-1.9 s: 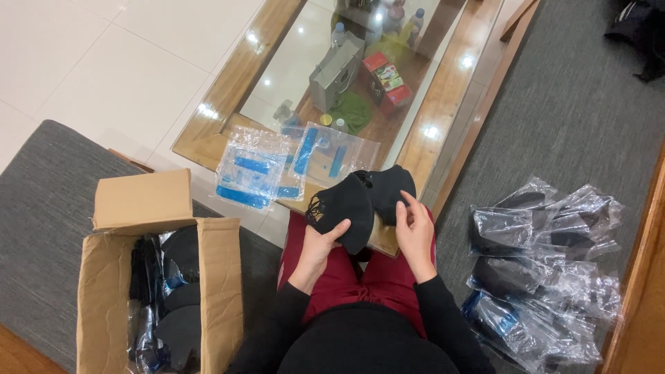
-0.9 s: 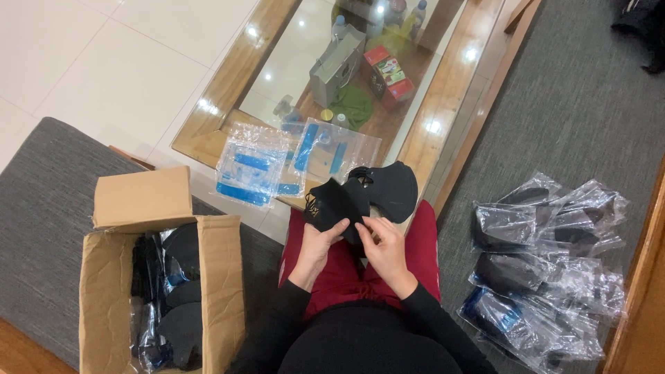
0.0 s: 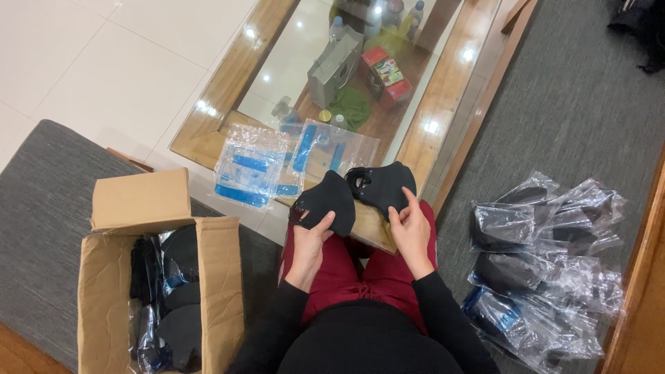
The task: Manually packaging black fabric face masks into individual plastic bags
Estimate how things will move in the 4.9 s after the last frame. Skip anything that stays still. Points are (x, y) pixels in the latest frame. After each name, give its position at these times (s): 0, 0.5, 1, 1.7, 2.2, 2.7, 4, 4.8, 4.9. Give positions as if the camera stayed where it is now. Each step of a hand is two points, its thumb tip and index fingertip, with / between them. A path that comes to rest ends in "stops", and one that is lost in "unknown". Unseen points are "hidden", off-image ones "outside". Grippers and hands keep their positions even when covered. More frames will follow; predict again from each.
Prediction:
stack of black face masks: (327, 203) (333, 204) (348, 217) (344, 218) (342, 209) (320, 201) (356, 221) (340, 210) (338, 207)
left hand: (336, 213)/(325, 203) (341, 211)/(335, 206) (357, 219)/(348, 224) (352, 215)/(343, 223) (348, 221)/(340, 213) (333, 209)/(310, 210) (362, 235)/(355, 223) (349, 229)/(343, 221) (345, 221)/(335, 210)
right hand: (394, 212)/(405, 193) (392, 212)/(400, 193) (387, 203)/(382, 191) (364, 223)/(366, 216) (375, 215)/(376, 208) (399, 208)/(408, 197) (380, 206)/(382, 192) (363, 222)/(361, 217) (368, 217)/(368, 212)

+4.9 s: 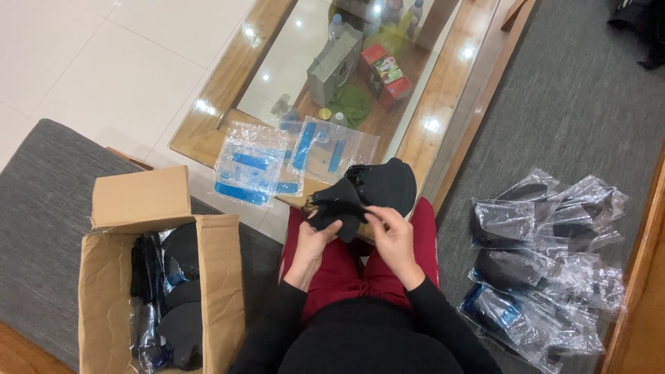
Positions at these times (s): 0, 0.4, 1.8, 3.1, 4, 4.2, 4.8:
stack of black face masks: (338, 207) (313, 201) (330, 204) (337, 208) (332, 206) (335, 205) (343, 209)
left hand: (344, 221)/(334, 209) (326, 209)/(312, 206) (338, 213)/(331, 208) (349, 222)/(341, 213) (336, 218)/(331, 216) (340, 219)/(334, 220) (348, 223)/(339, 222)
right hand: (368, 216)/(367, 211) (397, 205)/(404, 195) (396, 209)/(403, 193) (360, 220)/(357, 217) (396, 210)/(406, 192) (396, 210)/(400, 196) (358, 221)/(359, 216)

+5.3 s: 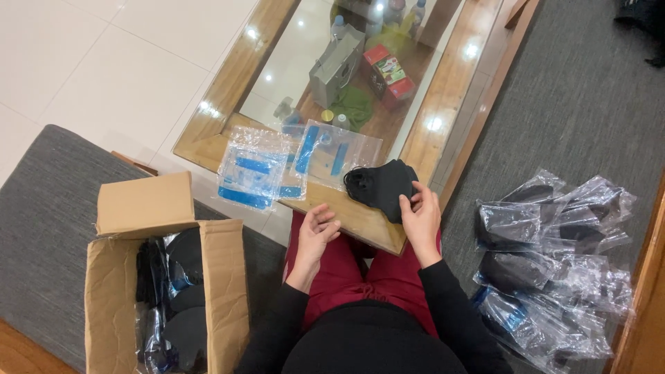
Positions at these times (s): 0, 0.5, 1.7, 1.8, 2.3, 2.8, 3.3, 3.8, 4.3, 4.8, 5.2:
stack of black face masks: (387, 188) (387, 191) (381, 208) (381, 207) (374, 204) (371, 211) (399, 204) (391, 209) (389, 207) (394, 205) (385, 218)
clear plastic bag with blue stripes: (337, 154) (337, 154) (337, 154) (337, 154) (337, 154) (337, 154) (342, 155) (356, 174) (359, 176) (374, 176) (374, 189)
left hand: (340, 224)/(326, 207) (350, 212)/(340, 187) (368, 214)/(385, 193) (370, 215)/(384, 192) (366, 205)/(339, 177) (335, 191)/(358, 186) (355, 195)/(352, 174) (361, 199)/(360, 197) (364, 199)/(363, 196) (381, 218)/(391, 201) (365, 202)/(329, 175)
right hand: (402, 199)/(413, 186) (387, 202)/(420, 183) (383, 221)/(394, 194) (382, 221)/(390, 197) (379, 220)/(387, 200) (374, 218)/(379, 200) (400, 209)/(406, 201) (389, 212)/(398, 204) (389, 208)/(398, 198) (393, 208)/(401, 195) (388, 211)/(392, 205)

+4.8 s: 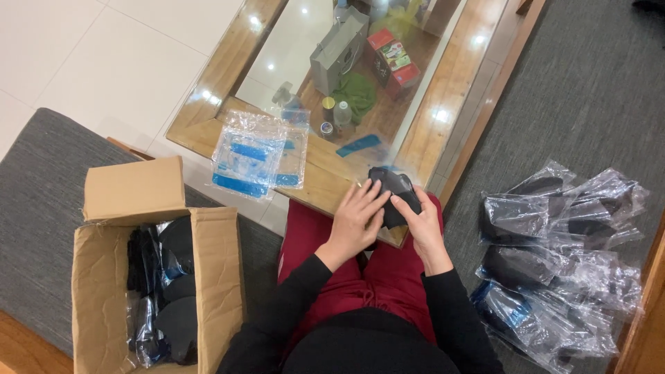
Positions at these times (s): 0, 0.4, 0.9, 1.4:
stack of black face masks: (394, 196) (385, 209) (387, 188) (375, 217)
clear plastic bag with blue stripes: (374, 166) (373, 179) (382, 183) (373, 216)
left hand: (380, 210)/(391, 192) (364, 192)/(328, 164) (391, 217)/(380, 195) (360, 210)/(360, 187)
right hand: (393, 199)/(402, 186) (387, 202)/(392, 196) (391, 199)/(406, 179) (378, 226)/(385, 194)

